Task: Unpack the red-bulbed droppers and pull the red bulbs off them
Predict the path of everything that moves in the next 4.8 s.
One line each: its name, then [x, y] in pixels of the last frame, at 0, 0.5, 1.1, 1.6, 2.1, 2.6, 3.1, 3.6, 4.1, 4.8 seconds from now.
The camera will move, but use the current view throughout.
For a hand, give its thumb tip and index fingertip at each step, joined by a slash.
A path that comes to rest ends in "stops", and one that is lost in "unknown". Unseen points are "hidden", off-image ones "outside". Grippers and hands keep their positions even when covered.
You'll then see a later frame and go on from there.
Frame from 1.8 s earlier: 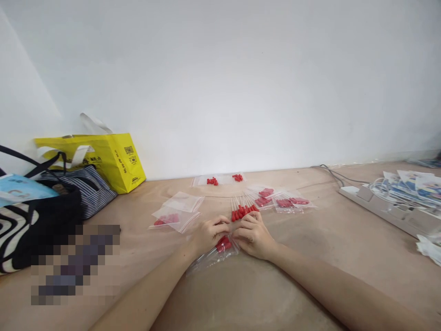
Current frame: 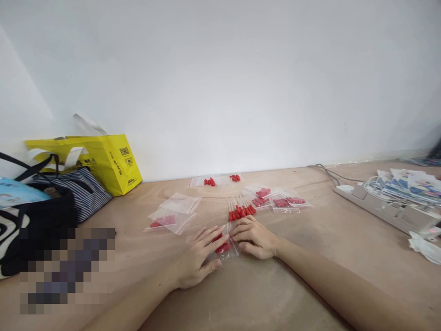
bunch of red-bulbed droppers: hidden hidden hidden [224, 248] [238, 237] [255, 211] [226, 203] [223, 208] stops
left hand: [221, 262]/[231, 237] [214, 256]/[229, 243] [215, 259]/[224, 233] stops
right hand: [239, 244]/[231, 245] [231, 248]/[222, 233] [226, 260]/[230, 247] [225, 252]/[226, 242] [242, 238]/[239, 234] [261, 213]/[260, 210] [227, 208]/[222, 209] [220, 212]/[223, 213] [238, 245]/[238, 241] [225, 255]/[227, 241]

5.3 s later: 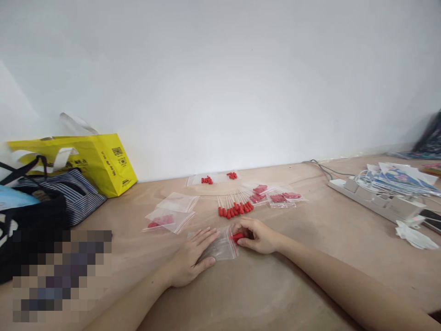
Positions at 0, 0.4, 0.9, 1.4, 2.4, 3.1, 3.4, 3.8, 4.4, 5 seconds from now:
clear zip bag: [215, 246] [214, 244] [214, 242] [212, 239] [173, 210] [178, 217] stops
clear zip bag: [167, 220] [167, 220] [167, 220] [167, 220] hidden [155, 219] [138, 219] [184, 243] [189, 246] [190, 247]
bunch of red-bulbed droppers: [230, 239] [233, 242] [256, 204] [229, 204] [228, 208] [228, 208] [228, 208] [228, 208] hidden hidden
red-bulbed dropper: hidden hidden hidden hidden [198, 204] [198, 204] [198, 204] [198, 204] [199, 205] [218, 211]
right hand: [239, 244]/[234, 237] [244, 250]/[235, 243] [264, 206]/[260, 200] [228, 206]/[226, 208] [251, 222]/[250, 224] [248, 224]/[247, 226] [248, 225]/[246, 227] [245, 227]/[243, 229] [240, 211]/[239, 210] [244, 212]/[240, 211]

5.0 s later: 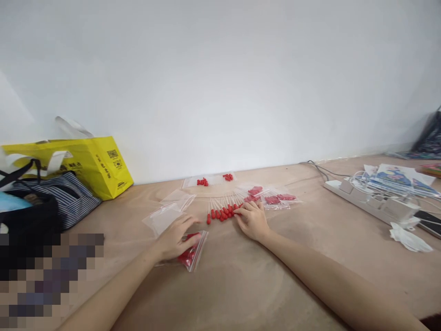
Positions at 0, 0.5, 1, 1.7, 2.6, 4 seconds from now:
clear zip bag: [183, 251] [197, 249] [206, 245] [210, 246] stops
left hand: [200, 236]/[202, 224] [211, 262]/[209, 231] [220, 259]/[219, 232] [218, 235]/[226, 232] [219, 233]/[223, 239] [222, 239]/[223, 242]
right hand: [237, 215]/[234, 214] [232, 232]/[229, 229] [229, 245]/[225, 241] [226, 245]/[227, 245] stops

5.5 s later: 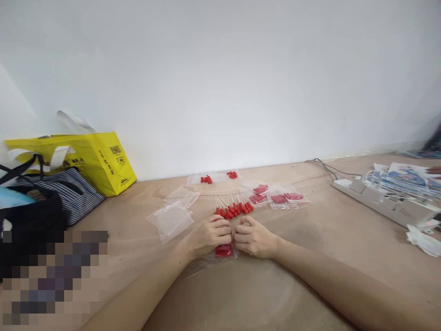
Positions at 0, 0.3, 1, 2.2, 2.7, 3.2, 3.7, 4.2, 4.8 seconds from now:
bunch of red-bulbed droppers: hidden hidden [219, 248] [219, 247] [228, 242] [230, 242] [232, 242] [247, 224] [247, 198]
left hand: [230, 238]/[229, 243] [216, 252]/[222, 226] [209, 258]/[215, 232] [208, 251]/[215, 234] [208, 252]/[216, 234] [207, 253]/[214, 235] [206, 251]/[213, 237] [201, 250]/[209, 236] [201, 250]/[209, 236]
right hand: [233, 239]/[239, 247] [239, 246]/[235, 246] [229, 243]/[228, 244] [226, 261]/[221, 245] [235, 249]/[229, 243] [239, 250]/[232, 243] [240, 250]/[234, 242] [257, 225]/[254, 218] [245, 201]/[243, 198]

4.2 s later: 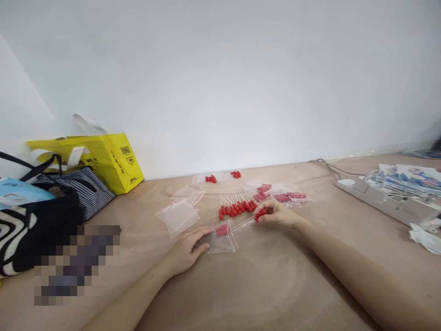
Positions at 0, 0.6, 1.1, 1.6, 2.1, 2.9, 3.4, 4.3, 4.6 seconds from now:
clear zip bag: [216, 239] [216, 239] [215, 239] [215, 239] [215, 239] [215, 239] [215, 239] [212, 249] [186, 227]
bunch of red-bulbed droppers: [251, 220] [250, 196] [249, 200] [247, 203] [248, 202] [248, 202] [248, 202] hidden hidden
bunch of red-bulbed droppers: [217, 232] [217, 232] [217, 232] [217, 232] [217, 232] [221, 240] [229, 237] [261, 200] [241, 191]
left hand: [208, 244]/[214, 231] [207, 244]/[215, 232] [208, 244]/[215, 231] [208, 244]/[216, 231] [209, 245]/[214, 231] [209, 245]/[217, 234] [210, 247]/[217, 234] [205, 245]/[205, 233] [185, 222]/[180, 228]
right hand: [260, 221]/[257, 215] [249, 199]/[247, 196] [244, 204]/[247, 198] [245, 208]/[246, 205] [230, 235]/[226, 228] [226, 249]/[230, 234] [235, 242]/[237, 235] [267, 200]/[265, 197] [239, 194]/[237, 192]

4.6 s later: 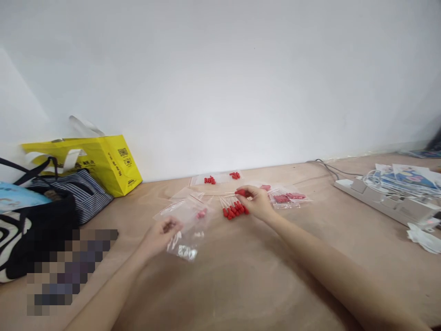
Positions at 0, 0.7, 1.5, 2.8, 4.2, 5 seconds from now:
clear zip bag: [185, 230] [168, 215] [173, 213] stops
clear zip bag: [263, 187] [263, 187] [262, 189] [218, 245] [223, 249] [227, 251]
bunch of red-bulbed droppers: [240, 193] [215, 215] [218, 209] stops
left hand: [184, 225]/[179, 231] [193, 214]/[193, 213] [215, 205]/[212, 216] [202, 239]/[208, 228] [232, 238]/[240, 238] [236, 238]/[233, 246]
right hand: [238, 196]/[236, 193] [216, 223]/[216, 218] [270, 197]/[263, 193] [246, 247]/[244, 252] [244, 240]/[239, 246] unknown

